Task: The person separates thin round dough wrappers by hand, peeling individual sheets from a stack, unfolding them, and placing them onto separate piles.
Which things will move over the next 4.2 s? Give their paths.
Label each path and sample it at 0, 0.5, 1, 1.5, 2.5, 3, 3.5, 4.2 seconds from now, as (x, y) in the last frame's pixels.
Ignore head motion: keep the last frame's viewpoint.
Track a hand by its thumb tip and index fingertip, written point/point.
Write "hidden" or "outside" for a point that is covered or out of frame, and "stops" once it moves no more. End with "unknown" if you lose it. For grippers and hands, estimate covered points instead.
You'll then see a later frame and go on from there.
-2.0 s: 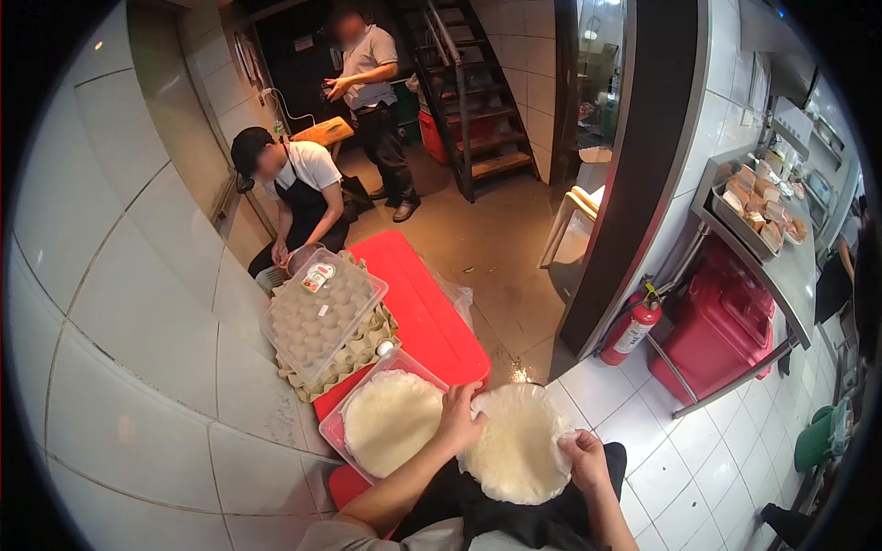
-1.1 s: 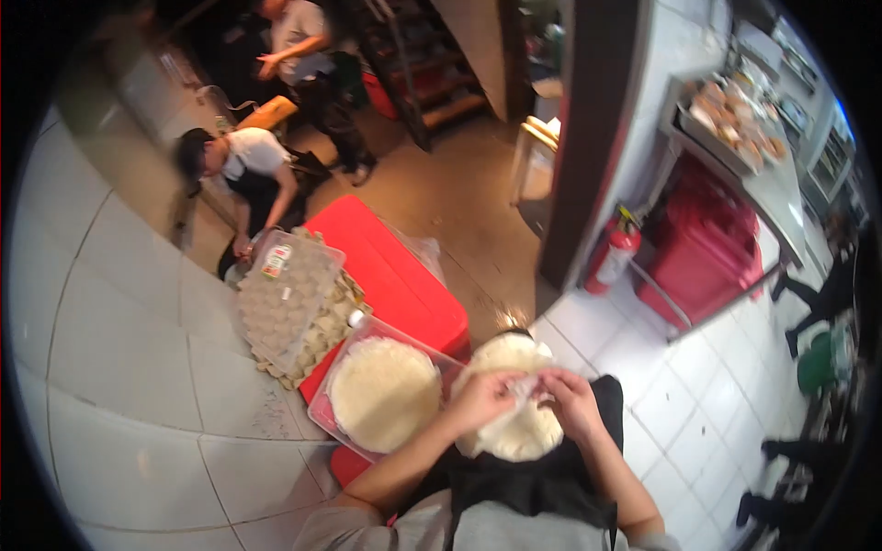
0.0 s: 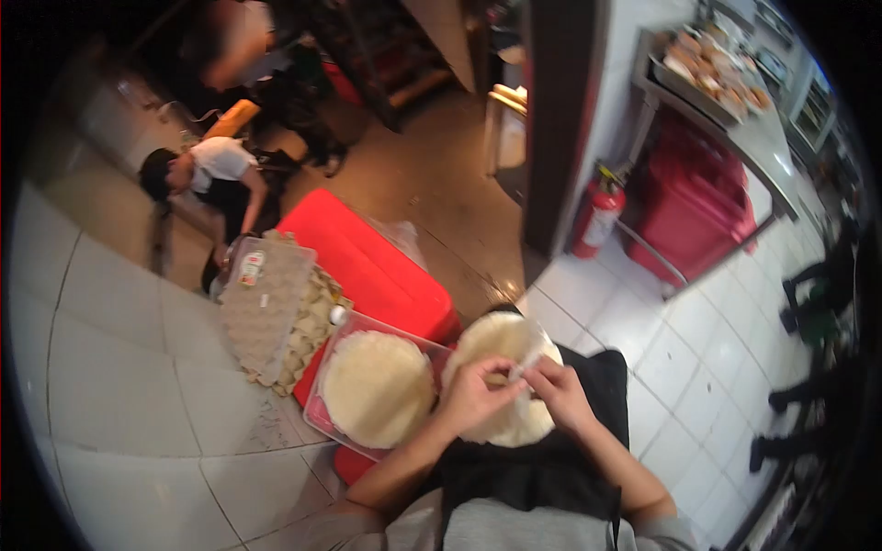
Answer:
thin round dough wrapper: (521, 369) (511, 376) (515, 366) (517, 377) (503, 376) (485, 360) (482, 357) (495, 357)
left hand: (520, 384)/(518, 368) (509, 376)/(507, 376) (512, 373)/(504, 372) (514, 380)/(503, 392) (506, 379)/(511, 365) (475, 346)/(473, 348) (481, 347)/(484, 344) (499, 346)/(493, 359)
right hand: (527, 373)/(519, 379) (524, 370)/(520, 380) (523, 378)/(523, 382) (527, 373)/(526, 382) (514, 393)/(505, 393) (514, 368)/(498, 356) (495, 372)/(480, 362) (523, 388)/(502, 361)

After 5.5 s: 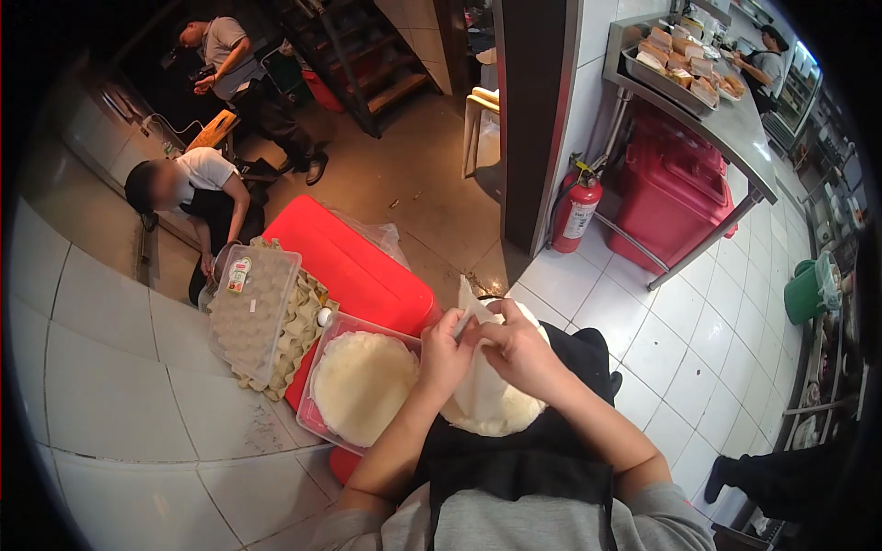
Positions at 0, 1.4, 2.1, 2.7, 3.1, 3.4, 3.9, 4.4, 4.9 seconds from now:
thin round dough wrapper: (474, 344) (471, 341) (474, 339) (471, 331) (476, 343) (476, 338) (470, 339) (475, 346) (451, 338)
thin round dough wrapper: hidden (516, 342) (509, 353) (515, 336) (508, 353) (522, 342) (520, 343) (532, 347) (544, 327)
left hand: (475, 319)/(471, 324) (460, 310)/(453, 312) (476, 313)/(474, 315) (449, 309)/(452, 309) (485, 317)/(480, 314) (458, 315)/(457, 312) (465, 315)/(469, 302) (465, 305)/(457, 309) (408, 302)/(407, 306)
right hand: (488, 355)/(475, 338) (513, 302)/(525, 310) (491, 324)/(502, 307) (529, 301)/(528, 311) (493, 325)/(510, 301) (521, 306)/(539, 310) (510, 320)/(517, 321) (526, 301)/(546, 315) (572, 279)/(580, 302)

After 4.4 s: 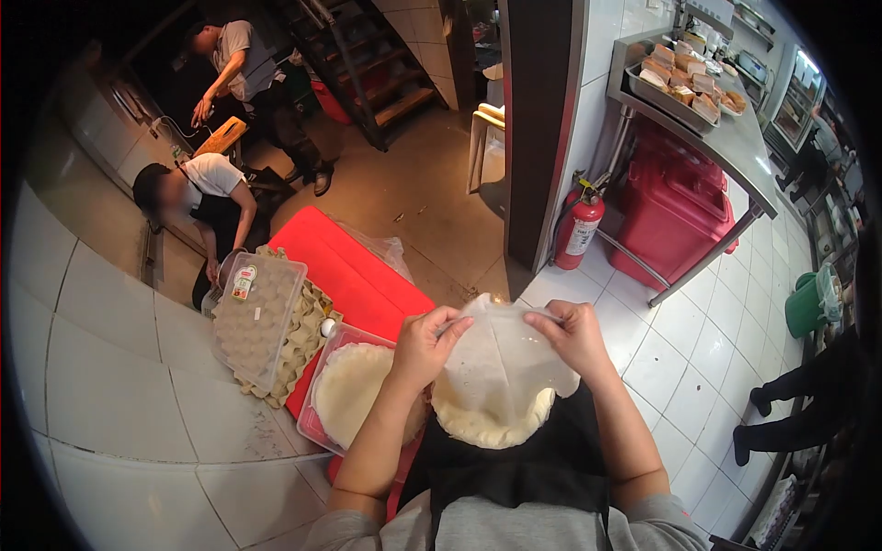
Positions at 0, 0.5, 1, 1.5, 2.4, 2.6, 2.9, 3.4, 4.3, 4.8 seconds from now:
thin round dough wrapper: (477, 358) (456, 348) (459, 364) (373, 349) (312, 394) (325, 396) (305, 395) hidden hidden hidden
thin round dough wrapper: (532, 361) (544, 342) (520, 346) (538, 323) (551, 339) (541, 336) (356, 412) (368, 405) (249, 420) (282, 403)
loose pile of dough wrappers: (361, 397) (361, 397) (361, 397) (361, 397) (361, 397) (361, 397) (361, 397) (361, 397) (359, 397) (365, 370)
left hand: (468, 319)/(460, 323) (413, 315)/(411, 319) (451, 369)/(457, 354) (373, 339)/(370, 333) (325, 379)/(333, 381) (331, 389)/(332, 396) (331, 398)/(333, 406) (319, 399)/(332, 399) (251, 439)/(241, 418) (282, 401)/(275, 385)
right hand: (527, 316)/(547, 330) (573, 296)/(579, 318) (530, 320)/(535, 334) (584, 283)/(583, 305) (559, 300)/(555, 313) (518, 303)/(516, 317) (327, 395)/(327, 400) (375, 369)/(371, 363) (385, 382)/(388, 350) (362, 359)/(357, 342)

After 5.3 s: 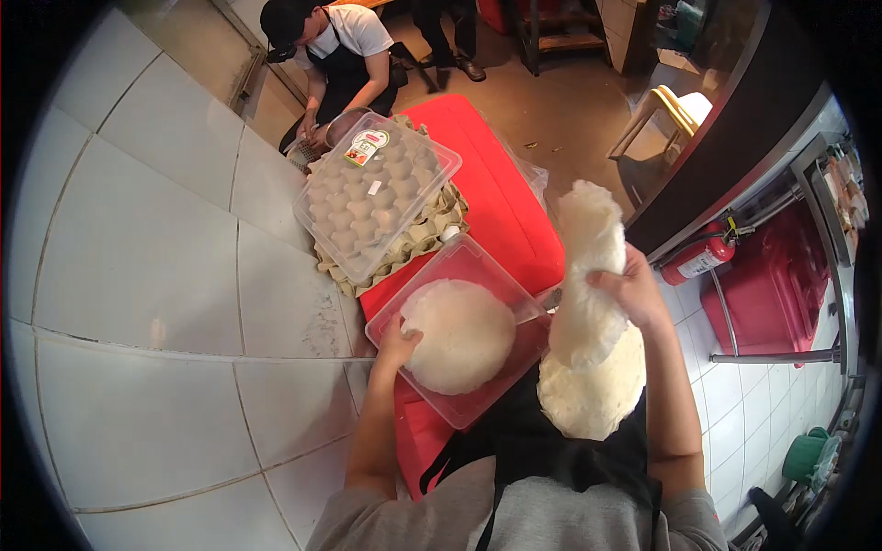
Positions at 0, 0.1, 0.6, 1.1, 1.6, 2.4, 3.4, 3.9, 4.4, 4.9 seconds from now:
loose pile of dough wrappers: (590, 275) (565, 282) (460, 328) (465, 330) (480, 339) stops
thick stack of dough wrappers: (591, 377) (591, 377) (591, 377) (591, 377) (606, 368) (617, 371) (606, 367) stops
left hand: (417, 331)/(405, 309) (411, 322)/(391, 300) (411, 327)/(415, 320) (447, 333)/(428, 301) (582, 424)/(595, 416) (632, 408)/(631, 398) (632, 403)/(628, 396) (631, 404)/(629, 394) (628, 390)/(622, 392) (628, 374)/(617, 384)
right hand: (592, 278)/(588, 250) (564, 288)/(559, 261) (503, 319)/(504, 291) (559, 311)/(558, 297) (646, 392)/(652, 384) (689, 399)/(660, 371) (642, 401)/(648, 371) (636, 405)/(646, 373) (637, 399)/(645, 373) (635, 388)/(641, 382)

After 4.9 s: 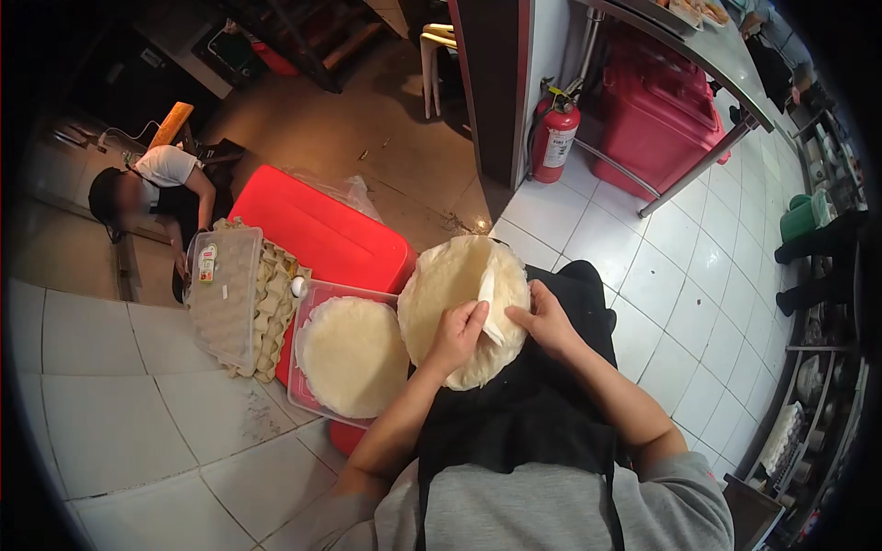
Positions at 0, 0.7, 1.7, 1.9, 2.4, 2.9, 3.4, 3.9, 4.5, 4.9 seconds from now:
thick stack of dough wrappers: (469, 313) (467, 309) (450, 318) stops
thin bunch of dough wrappers: (475, 303) (372, 305) (464, 300) (468, 301) (468, 300) (467, 306) (460, 298) (460, 302) stops
left hand: (479, 303)/(483, 317) (310, 304)/(345, 279) (429, 267)/(458, 260) (437, 294)/(461, 286) (442, 307)/(456, 304) (440, 294)/(446, 280) (471, 297)/(470, 283) (476, 322)/(469, 306) (462, 314)/(460, 314) (447, 316)/(444, 315)
right hand: (507, 309)/(512, 298) (515, 318)/(520, 304) (467, 327)/(471, 291) (471, 317)/(481, 289) (466, 334)/(477, 292) (495, 314)/(483, 292) (495, 288)/(489, 302) (491, 303)/(482, 312) (481, 309)/(491, 299) (497, 301)/(501, 269)

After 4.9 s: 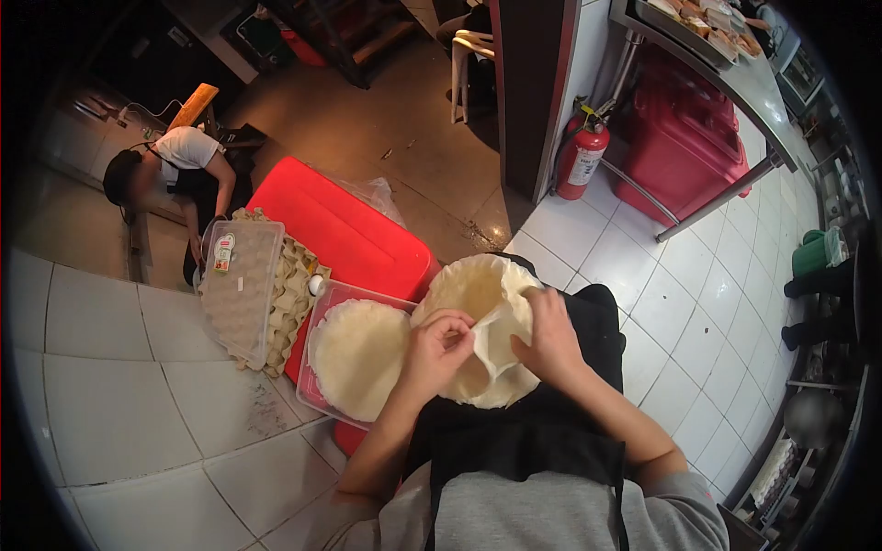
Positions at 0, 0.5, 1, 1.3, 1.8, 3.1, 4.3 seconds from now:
thin bunch of dough wrappers: (493, 324) (447, 281) (487, 311) (494, 317) (480, 315) (497, 347) (500, 326)
thin round dough wrapper: hidden hidden (470, 308) (470, 314) (457, 297) (427, 317) (343, 333)
left hand: (473, 336)/(470, 334) (447, 333)/(431, 308) (469, 317)/(470, 306) (446, 313)/(443, 303) (469, 294)/(461, 287) (422, 293)/(412, 293) (285, 330)/(283, 344)
right hand: (521, 324)/(529, 294) (472, 289)/(476, 270) (501, 319)/(512, 310) (515, 313)/(517, 305) (502, 321)/(482, 306) (525, 307)/(508, 293) (549, 310)/(543, 294)

